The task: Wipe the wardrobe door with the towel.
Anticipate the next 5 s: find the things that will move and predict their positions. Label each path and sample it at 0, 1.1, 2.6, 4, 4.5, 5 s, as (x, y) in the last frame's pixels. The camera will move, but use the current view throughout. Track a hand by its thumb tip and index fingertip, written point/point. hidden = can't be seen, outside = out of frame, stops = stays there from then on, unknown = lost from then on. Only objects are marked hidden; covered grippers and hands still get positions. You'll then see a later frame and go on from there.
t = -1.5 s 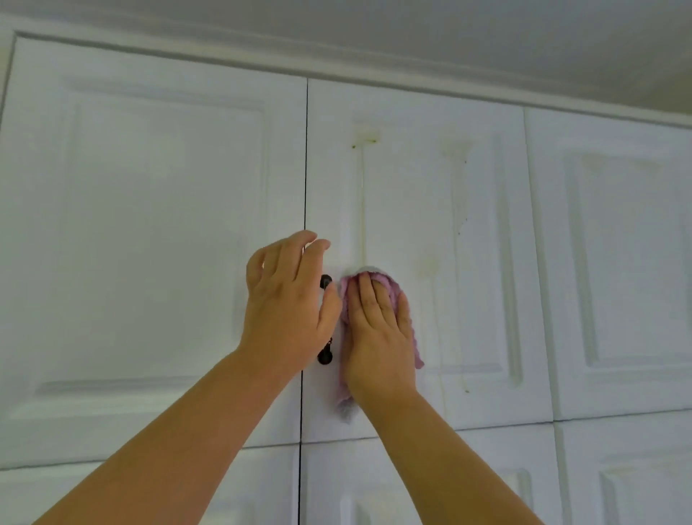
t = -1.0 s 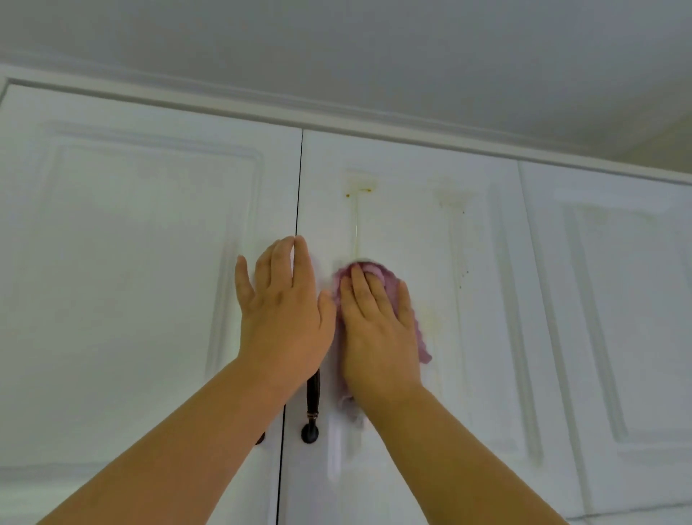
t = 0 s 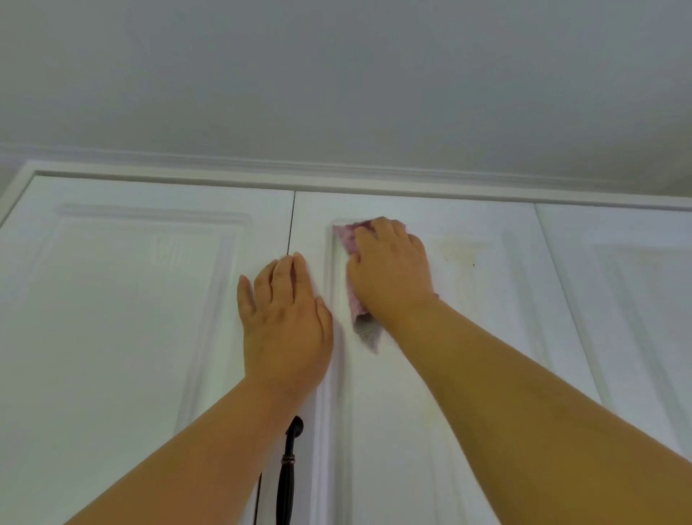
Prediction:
pink towel: (373, 271) (493, 253) (504, 290) (482, 385) (449, 340) (400, 297)
left hand: (313, 301)/(292, 264) (314, 303)/(291, 264) (352, 315)/(352, 276) (351, 317)/(351, 279) (312, 401)/(326, 336) (304, 417)/(305, 336)
right hand: (365, 252)/(361, 231) (489, 252)/(491, 260) (503, 316)/(485, 265) (452, 389)/(440, 341) (437, 347)/(419, 301) (387, 307)/(367, 268)

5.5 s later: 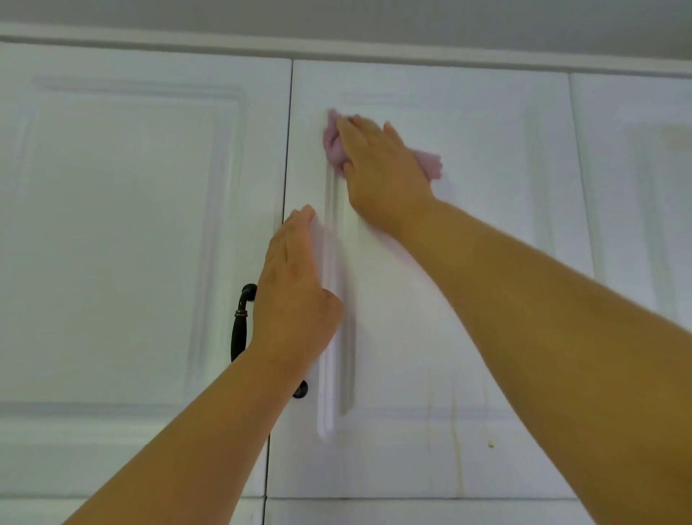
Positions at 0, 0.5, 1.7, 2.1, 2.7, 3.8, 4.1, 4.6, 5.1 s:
pink towel: (373, 152) (392, 364) (513, 444) (550, 362) (574, 409) (554, 378) (574, 464) outside outside
white wardrobe door with black handle: (432, 265) (432, 265) (432, 265) (432, 265) (432, 265) (432, 265) (444, 276) (447, 305) (478, 328)
left hand: (309, 291)/(303, 207) (307, 324)/(301, 249) (284, 340)/(299, 263) (287, 343)/(302, 268) (289, 344)/(307, 269) (281, 366)/(312, 325) (280, 378)/(315, 332) (323, 394)/(351, 376) (347, 423)/(372, 422)
right hand: (363, 168)/(343, 124) (363, 379)/(332, 346) (490, 448)/(462, 401) (537, 366)/(540, 309) (561, 413)/(557, 358) (535, 392)/(526, 338) (558, 467)/(556, 410) outside/(501, 516) outside

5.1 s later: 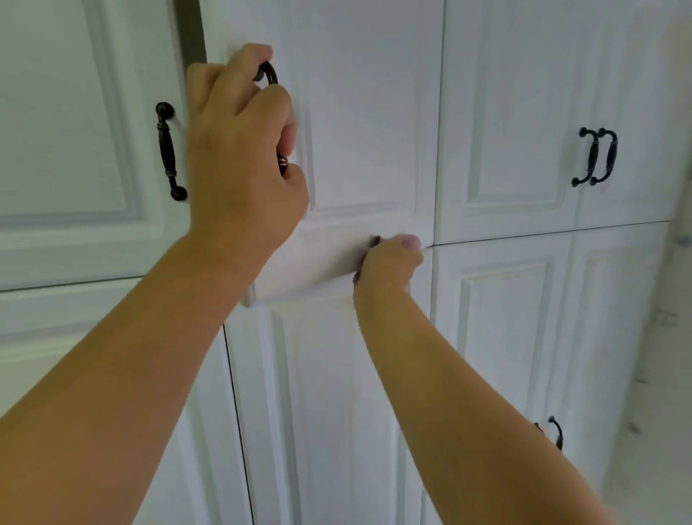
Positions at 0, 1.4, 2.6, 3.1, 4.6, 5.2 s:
pink towel: (389, 251) (469, 345) (396, 269) (291, 281) (415, 342) (294, 234)
white wardrobe door with black handle: (346, 114) (517, 81) (571, 141) (571, 141) (395, 112) (337, 92)
left hand: (268, 159)/(282, 146) (614, 127)/(633, 85) (253, 300)/(258, 269) (235, 318)/(221, 264) (399, 296)/(378, 232) (226, 261)/(207, 218)
right hand: (393, 257)/(384, 245) (482, 280)/(476, 290) (401, 275)/(394, 258) (269, 277)/(269, 258) (403, 311)/(405, 314) (282, 271)/(282, 218)

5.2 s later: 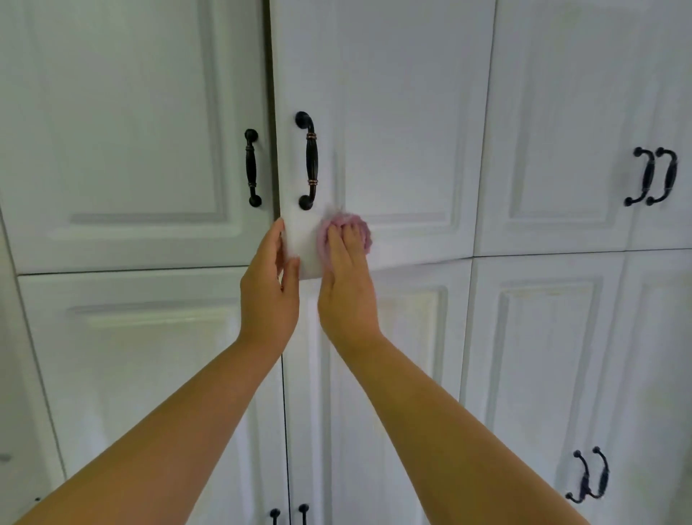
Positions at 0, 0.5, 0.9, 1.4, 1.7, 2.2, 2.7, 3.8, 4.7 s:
pink towel: (346, 238) (398, 237) (431, 235) (464, 105) (512, 18) outside (544, 14) (650, 21) (610, 34)
white wardrobe door with black handle: (389, 119) (376, 108) stops
left hand: (291, 257)/(279, 222) (309, 260)/(317, 222) (373, 227)/(383, 197) (468, 125)/(466, 100) (504, 48)/(508, 8) outside (517, 22)/outside (548, 32)/(533, 6) (550, 4)/outside
right hand: (334, 269)/(337, 224) (409, 263)/(392, 219) (410, 239)/(418, 206) (438, 145)/(443, 96) (483, 57)/outside outside (529, 7)/outside (637, 24)/outside (597, 22)/outside

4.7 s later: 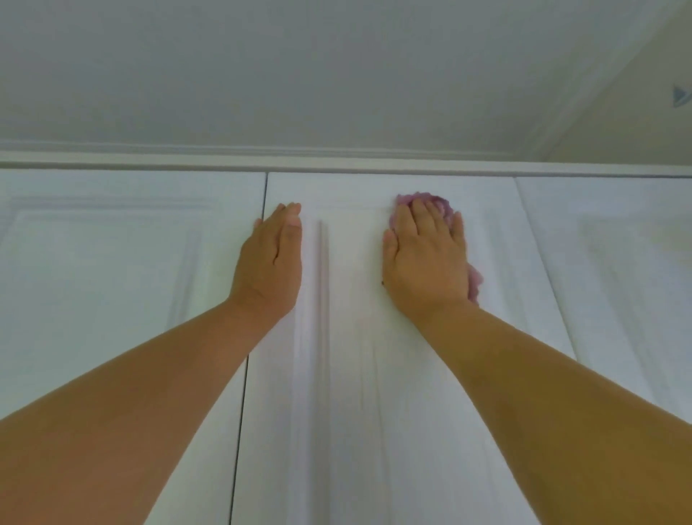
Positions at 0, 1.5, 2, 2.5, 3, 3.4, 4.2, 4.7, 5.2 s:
pink towel: (429, 238) (516, 313) (493, 348) (355, 277) (332, 281) (360, 441) (522, 465) outside outside
left hand: (291, 217)/(296, 204) (297, 288)/(284, 241) (285, 292)/(281, 250) (252, 324)/(259, 278) (239, 325)/(249, 279) (285, 416)/(288, 364) (278, 446)/(291, 393) (280, 446)/(294, 394) (243, 514)/(268, 446)
right hand: (396, 228)/(410, 195) (496, 313)/(511, 273) (470, 360)/(470, 316) (327, 286)/(320, 245) (308, 289)/(304, 242) (332, 459)/(323, 396) (499, 475)/(496, 420) outside outside

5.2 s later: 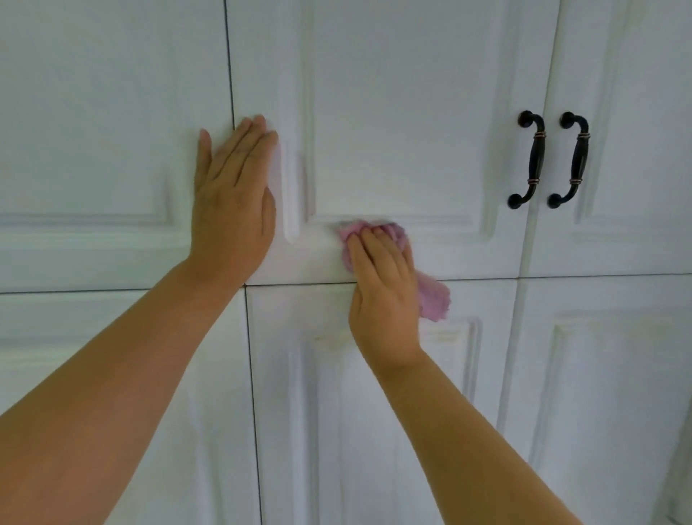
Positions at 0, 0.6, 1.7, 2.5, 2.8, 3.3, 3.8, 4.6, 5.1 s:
pink towel: (391, 265) (482, 299) (375, 433) (255, 368) (325, 320) (451, 287) (503, 282) (597, 324) (685, 203)
white wardrobe door with black handle: (395, 114) (395, 114) (577, 71) hidden outside (293, 6) outside (495, 46) (541, 31)
left hand: (249, 177)/(263, 133) (276, 203)/(294, 169) outside unknown
right hand: (375, 270)/(361, 238) (453, 297)/(439, 282) (390, 387)/(393, 380) (277, 325)/(261, 311) (295, 328)/(272, 308) (465, 317)/(432, 270) (518, 318)/(489, 269) (603, 314)/(576, 277) (688, 164)/(679, 145)

